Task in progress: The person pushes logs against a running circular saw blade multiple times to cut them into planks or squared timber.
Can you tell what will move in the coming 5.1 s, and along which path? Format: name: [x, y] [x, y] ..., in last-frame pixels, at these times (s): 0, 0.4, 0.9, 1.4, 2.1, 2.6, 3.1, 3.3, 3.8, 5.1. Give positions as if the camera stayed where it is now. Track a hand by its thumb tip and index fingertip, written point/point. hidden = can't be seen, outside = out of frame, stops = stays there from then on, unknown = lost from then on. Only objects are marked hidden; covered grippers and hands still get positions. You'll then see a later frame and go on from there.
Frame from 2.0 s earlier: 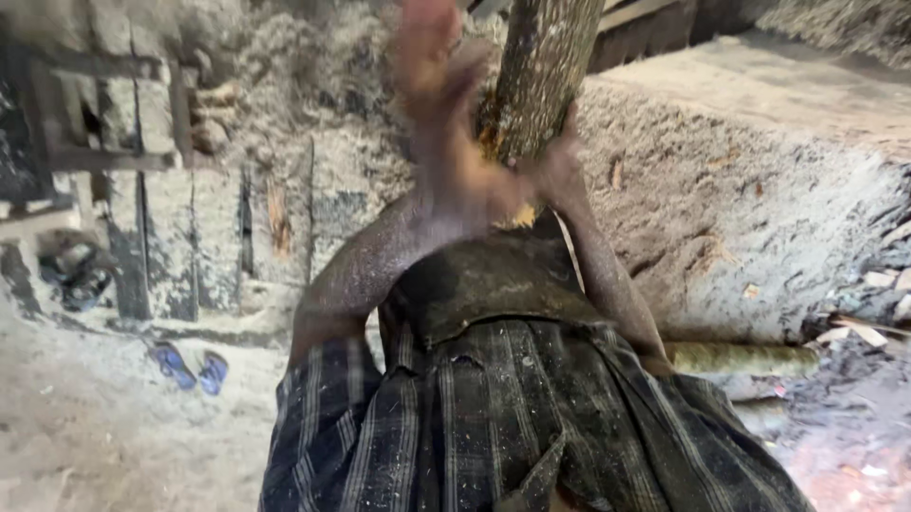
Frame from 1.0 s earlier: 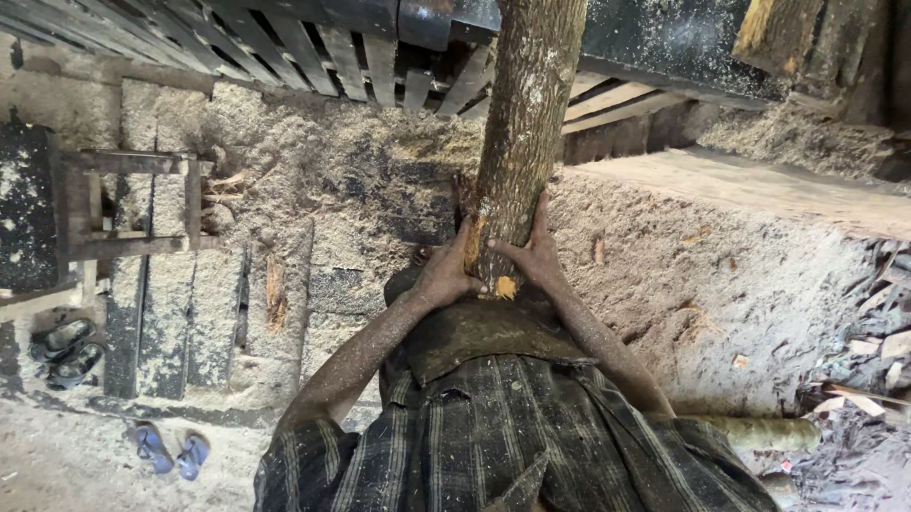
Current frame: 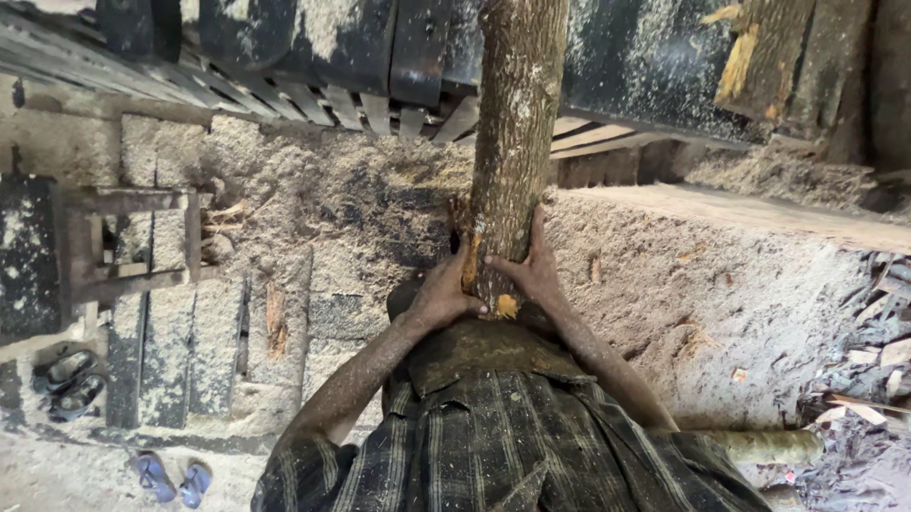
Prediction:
rough bark log with yellow knot: [515, 142] [520, 84] outside outside outside outside outside outside outside [610, 46]
bark-covered slab with yellow splinter: [766, 57] [766, 57] [766, 57] [766, 57] [766, 57] [671, 92] [490, 182] [447, 181] [443, 2] hidden
left hand: [490, 312]/[460, 234] [484, 282]/[459, 209] [488, 217]/[472, 141] [481, 139]/[467, 58] [484, 42]/outside [517, 174]/[499, 122] [450, 363]/[428, 299] [434, 385]/[406, 320] [441, 154]/[428, 111] [513, 99]/[480, 23]
right hand: [486, 260]/[544, 204] [483, 232]/[542, 180] [494, 160]/[551, 110] [490, 79]/[545, 29] outside [640, 91]/[725, 64] [458, 342]/[495, 268] [443, 360]/[464, 279] [445, 140]/[468, 77] [623, 111]/[688, 86]

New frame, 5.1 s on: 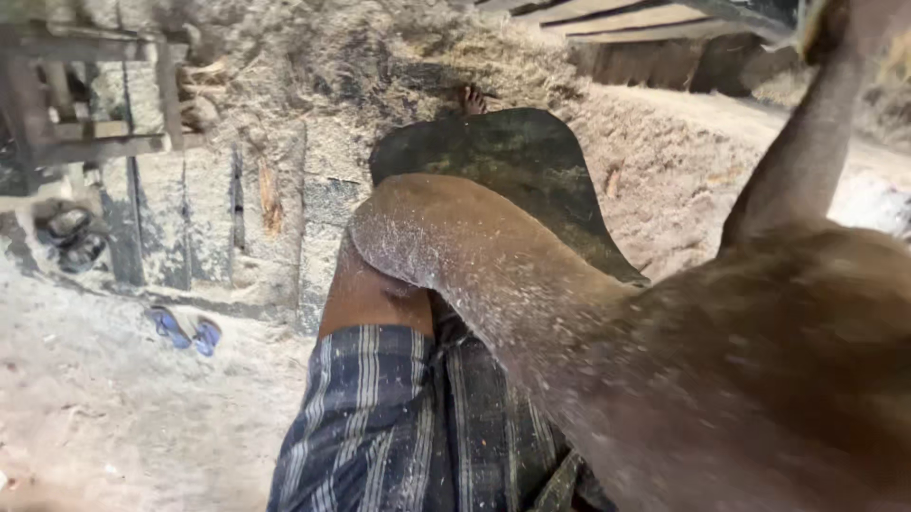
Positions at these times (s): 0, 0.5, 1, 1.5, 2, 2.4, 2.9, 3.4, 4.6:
rough bark log with yellow knot: [823, 26] [780, 115] [685, 312] outside outside outside hidden hidden hidden
left hand: [690, 152]/[681, 32] [679, 247]/[661, 141] [510, 342]/[490, 275] [475, 231]/[447, 157] outside outside [590, 10]/outside [569, 10]/outside [755, 85]/[758, 95]
right hand: [786, 102]/[894, 83] [716, 167]/[832, 147] [501, 305]/[594, 230] [494, 201]/[570, 52] outside outside [909, 150]/[894, 177] [840, 81]/[856, 31] [792, 106]/[848, 54]

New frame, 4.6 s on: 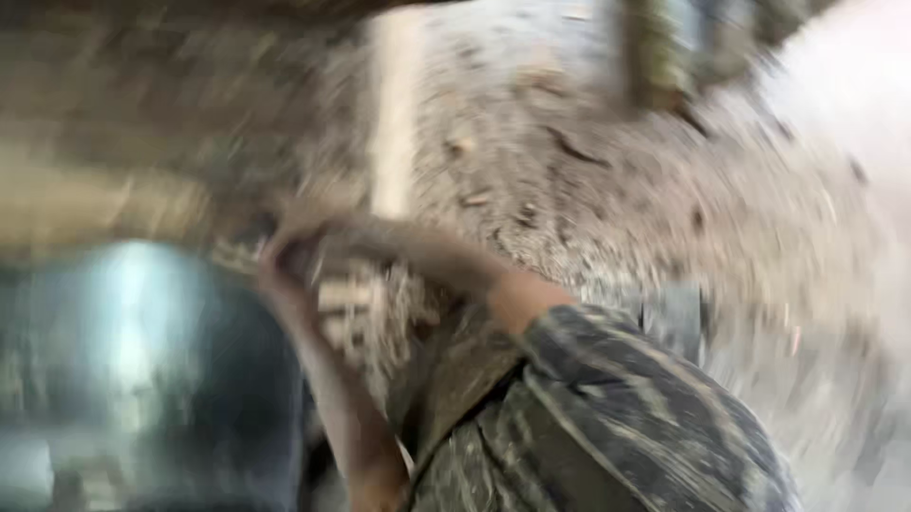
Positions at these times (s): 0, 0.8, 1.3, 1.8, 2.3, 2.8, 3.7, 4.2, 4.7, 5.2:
smooth pale log with yellow streaks: [121, 199] [269, 311] [348, 412] [317, 437] [258, 436] [210, 426] [35, 414] outside outside outside
left hand: [268, 255]/[279, 240] [378, 358]/[374, 337] [436, 435]/[444, 392] [445, 477]/[423, 444] [384, 477]/[370, 435] [332, 473]/[323, 429] [94, 449]/[110, 414] [42, 461]/[41, 439] outside outside
right hand: [268, 246]/[257, 185] [403, 313]/[375, 291] [489, 456]/[423, 382] [519, 477]/[434, 396] [455, 469]/[373, 392] [405, 466]/[331, 385] [181, 429]/[102, 369] outside outside outside

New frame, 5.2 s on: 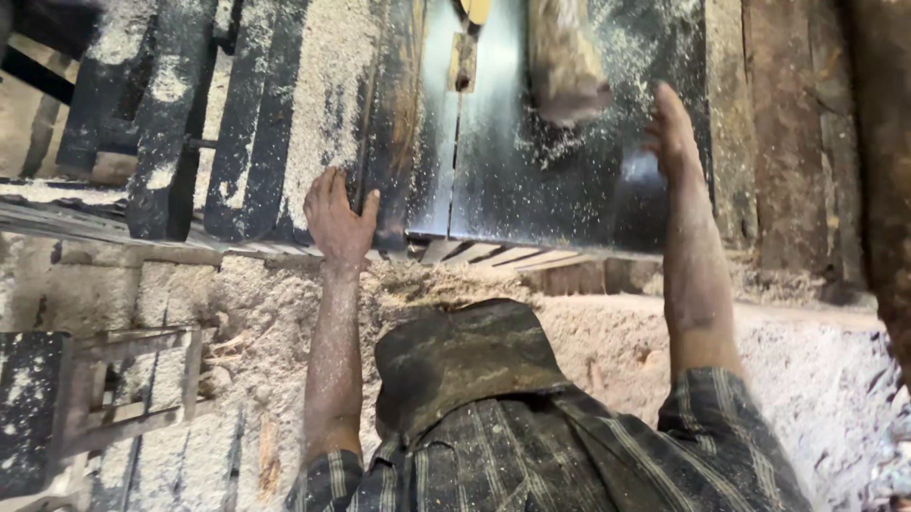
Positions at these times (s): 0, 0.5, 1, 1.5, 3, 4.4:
smooth pale log with yellow streaks: [565, 60] [579, 252] [523, 391] [502, 408] [516, 347] [506, 207]
left hand: [376, 196]/[340, 176] [528, 322]/[514, 291] outside/[481, 484] outside/[466, 503] outside/[470, 442] [462, 278]/[442, 226]
right hand: [659, 92]/[664, 92] [552, 281]/[609, 232] outside/[560, 430] outside/[541, 448] [529, 459]/[553, 396] [530, 224]/[542, 194]

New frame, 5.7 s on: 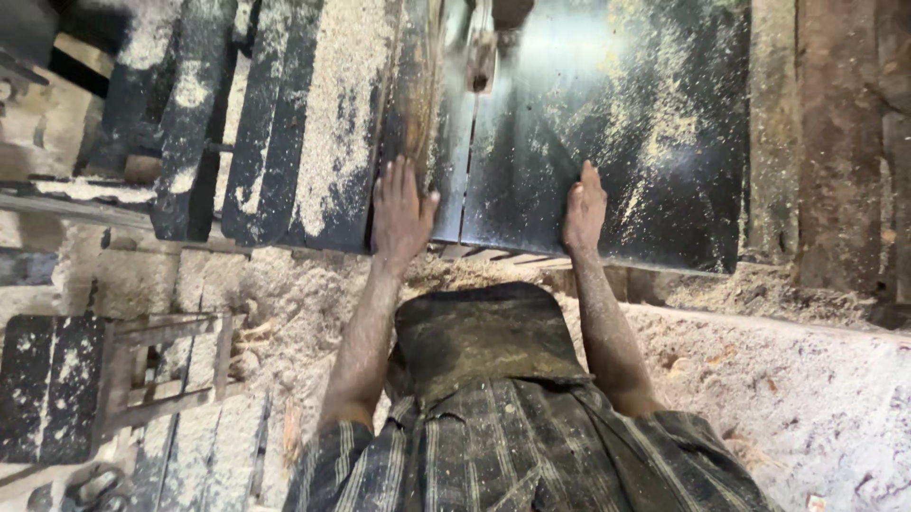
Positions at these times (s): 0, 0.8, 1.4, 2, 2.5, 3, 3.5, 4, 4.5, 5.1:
smooth pale log with yellow streaks: [510, 11] [571, 166] [498, 365] [493, 328] [503, 241] [500, 155] [480, 187] [474, 134] [487, 122] [473, 108]
left hand: [434, 189]/[406, 158] [506, 254]/[480, 224] [449, 468]/[492, 471] [441, 441]/[480, 444] [446, 367]/[490, 374] [428, 261]/[481, 263] [461, 328]/[441, 286] [444, 310]/[443, 268] [447, 247]/[442, 207] [437, 131]/[442, 119]
right hand: [579, 186]/[590, 163] [546, 183]/[601, 119] [467, 447]/[523, 368] [464, 422]/[525, 353] [473, 345]/[528, 280] [475, 225]/[524, 165] [464, 279]/[498, 235] [451, 311]/[470, 270] [459, 246]/[480, 220] [502, 320]/[499, 297]

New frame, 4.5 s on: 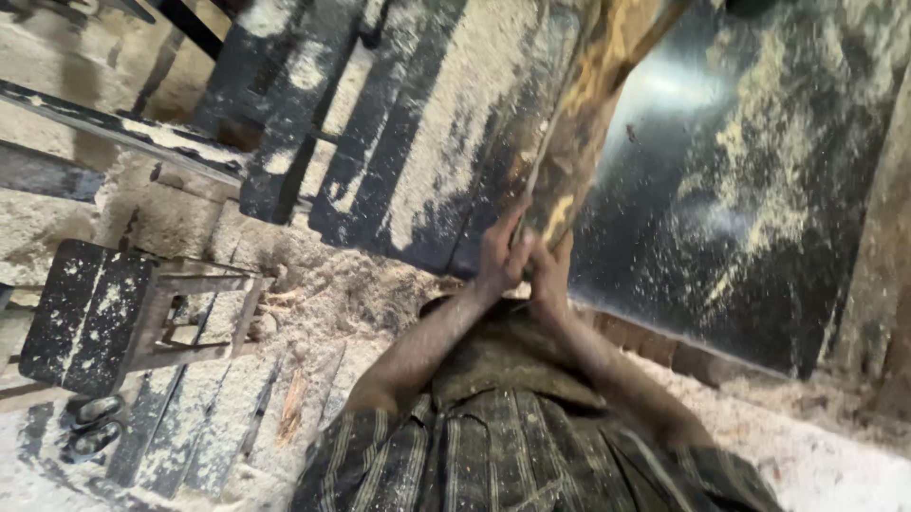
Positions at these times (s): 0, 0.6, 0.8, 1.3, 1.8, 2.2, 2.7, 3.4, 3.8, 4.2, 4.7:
smooth pale log with yellow streaks: [587, 121] [560, 109] [606, 47] hidden hidden hidden hidden hidden hidden hidden hidden
thick dark mottled log: hidden hidden hidden outside outside outside [822, 424] [706, 441] [651, 451] [647, 424] [592, 416]
left hand: [526, 231]/[525, 194] [524, 124]/[527, 114] [510, 153]/[494, 136] [487, 291]/[478, 273] outside outside outside [638, 458]/[634, 457] [623, 458]/[616, 442] [611, 400]/[627, 394] [554, 399]/[573, 390]
right hand: [532, 234]/[552, 214] [556, 312]/[552, 292] [649, 411]/[633, 393] outside outside outside outside outside/[742, 503] [689, 509]/[652, 459] [708, 441]/[656, 402] [634, 446]/[604, 417]

